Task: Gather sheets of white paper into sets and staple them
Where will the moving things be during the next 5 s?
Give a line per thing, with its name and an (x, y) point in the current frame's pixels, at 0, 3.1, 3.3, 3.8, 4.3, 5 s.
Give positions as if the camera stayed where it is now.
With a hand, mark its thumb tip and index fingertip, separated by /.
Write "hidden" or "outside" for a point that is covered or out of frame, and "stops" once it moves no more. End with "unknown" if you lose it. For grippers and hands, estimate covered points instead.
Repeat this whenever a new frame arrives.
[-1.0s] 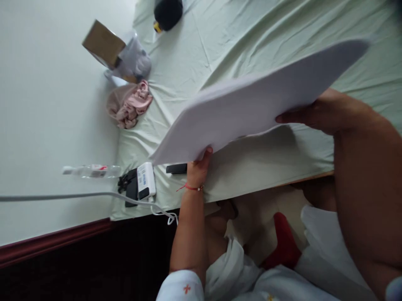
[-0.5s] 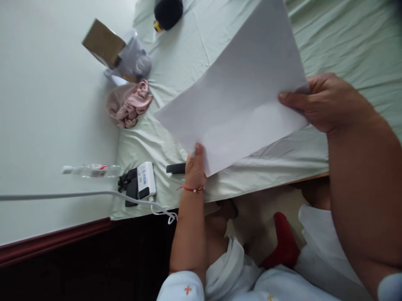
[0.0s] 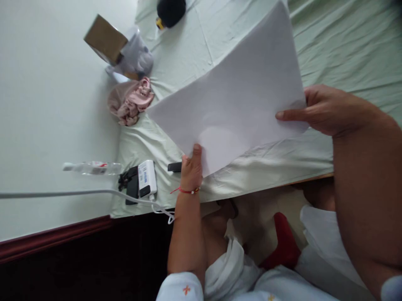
stack of white paper sheets: (236, 102) (243, 108) (242, 106) (242, 108) (250, 83) (242, 85)
black stapler: (177, 167) (192, 158) (192, 158) (191, 158) (172, 163) (172, 163)
left hand: (199, 145)/(202, 145) (194, 152)/(196, 143) (197, 153)/(198, 144) (195, 151)/(199, 144) (179, 147)/(177, 141) (189, 138)/(187, 149)
right hand: (275, 116)/(273, 114) (268, 112)/(277, 114) (267, 112)/(278, 114) (272, 110)/(272, 111) (284, 93)/(281, 90) (276, 87)/(280, 85)

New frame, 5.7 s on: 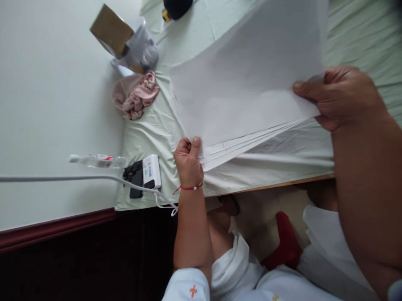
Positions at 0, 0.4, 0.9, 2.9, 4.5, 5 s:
stack of white paper sheets: (252, 79) (255, 71) (254, 72) (253, 80) (274, 93) (284, 106)
left hand: (201, 134)/(195, 144) (211, 138)/(205, 142) (195, 130)/(202, 145) (183, 135)/(194, 137) (220, 147)/(207, 136) (225, 149)/(220, 147)
right hand: (286, 83)/(293, 82) (292, 70)/(304, 78) (288, 72)/(301, 76) (291, 81)/(293, 88) (292, 110)/(300, 76) (292, 113)/(296, 91)

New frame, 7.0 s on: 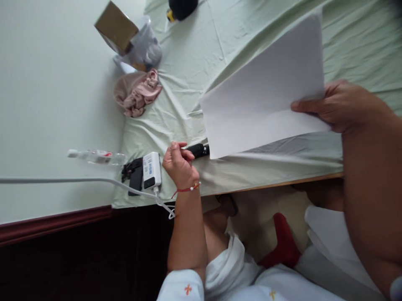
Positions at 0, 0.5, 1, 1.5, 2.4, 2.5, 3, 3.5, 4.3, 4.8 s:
stack of white paper sheets: (264, 102) (255, 106) (253, 104) (253, 103) (263, 77) (255, 79) (247, 91) (254, 84) (261, 72) (264, 66)
black stapler: (195, 151) (194, 151) (193, 152) (193, 154) (181, 155) stops
left hand: (173, 139)/(184, 146) (188, 141)/(194, 139) (197, 144)/(203, 142) (201, 147)/(207, 145) (181, 140)/(181, 137) (174, 138)/(181, 132) (200, 135)/(196, 149) (201, 134)/(199, 148) (206, 134)/(209, 137) (205, 135)/(206, 145)

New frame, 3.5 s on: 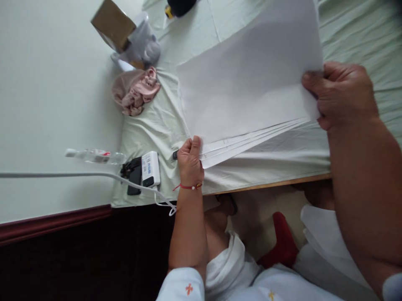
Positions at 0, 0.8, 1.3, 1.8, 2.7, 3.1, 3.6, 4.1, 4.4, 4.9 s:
stack of white paper sheets: (252, 84) (259, 71) (262, 66) (260, 71) (261, 75) (254, 89) (239, 81) (263, 99) (262, 93) (267, 98)
left hand: (199, 133)/(198, 147) (204, 134)/(207, 137) (203, 135)/(205, 144) (202, 135)/(205, 139) (203, 137)/(200, 137) (198, 133)/(198, 136) (204, 143)/(195, 137) (207, 144)/(198, 139) (215, 143)/(209, 138) (218, 145)/(211, 141)
right hand: (298, 74)/(296, 81) (301, 69)/(311, 82) (302, 66)/(310, 70) (302, 70)/(311, 81) (299, 73)/(299, 75) (291, 83)/(291, 86) (295, 102)/(299, 81) (284, 113)/(289, 84) (290, 103)/(294, 86) (288, 109)/(292, 82)

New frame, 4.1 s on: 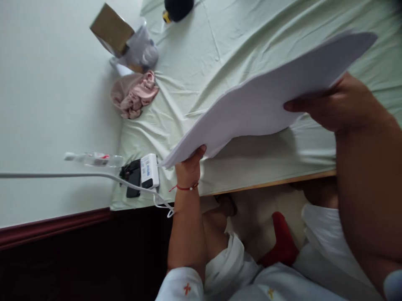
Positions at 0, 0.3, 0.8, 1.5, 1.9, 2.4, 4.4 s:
stack of white paper sheets: (259, 100) (258, 94) (263, 99) (256, 95) (253, 99) (249, 99) (239, 104)
left hand: (205, 146)/(196, 140) (213, 144)/(207, 139) (216, 146)/(209, 142) (220, 147)/(209, 137) (218, 144)/(209, 136) (213, 140)/(213, 136) (213, 145)/(205, 138)
right hand: (279, 113)/(284, 85) (285, 104)/(288, 87) (283, 110)/(287, 83) (279, 119)/(279, 96) (282, 120)/(281, 97) (285, 102)/(292, 108) unknown

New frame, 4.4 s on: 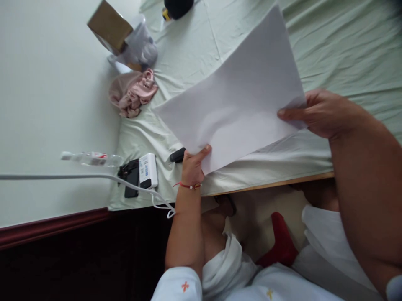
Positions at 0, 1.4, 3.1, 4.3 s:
stack of white paper sheets: (239, 105) (244, 81) (254, 102) (241, 105)
black stapler: (180, 155) (180, 155) (180, 155) (188, 152)
left hand: (212, 145)/(205, 138) (211, 146)/(207, 142) (215, 149)/(213, 156) (184, 147)/(189, 142)

